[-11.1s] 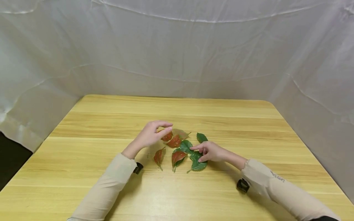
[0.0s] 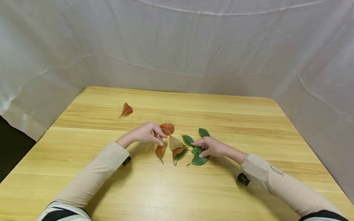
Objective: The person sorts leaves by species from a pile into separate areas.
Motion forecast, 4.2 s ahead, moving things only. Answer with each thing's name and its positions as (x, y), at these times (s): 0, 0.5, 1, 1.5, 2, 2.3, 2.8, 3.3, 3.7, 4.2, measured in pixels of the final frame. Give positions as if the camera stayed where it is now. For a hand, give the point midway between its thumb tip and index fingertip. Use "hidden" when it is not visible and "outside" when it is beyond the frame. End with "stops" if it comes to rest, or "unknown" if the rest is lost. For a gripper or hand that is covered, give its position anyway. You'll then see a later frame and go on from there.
heart-shaped green leaf: (188, 141) (188, 141) (188, 141) (188, 141) (188, 141) (189, 141) (188, 141) (188, 141) (188, 140) (190, 133)
left hand: (166, 141) (168, 147) (170, 151) (168, 152) stops
right hand: (196, 150) (196, 150) (197, 150) (197, 150) (194, 142) (192, 139) (189, 140) (190, 141) (191, 140) (193, 132)

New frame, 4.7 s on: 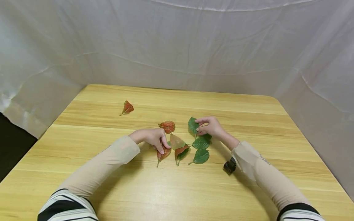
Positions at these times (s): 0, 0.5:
heart-shaped green leaf: (193, 126) (196, 116)
right hand: (197, 125) (200, 117)

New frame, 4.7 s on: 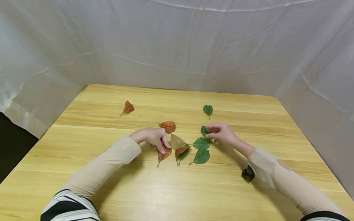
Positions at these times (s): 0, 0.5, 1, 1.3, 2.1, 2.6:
left hand: (169, 151) (169, 151) (169, 151) (169, 151) (170, 146) (171, 131)

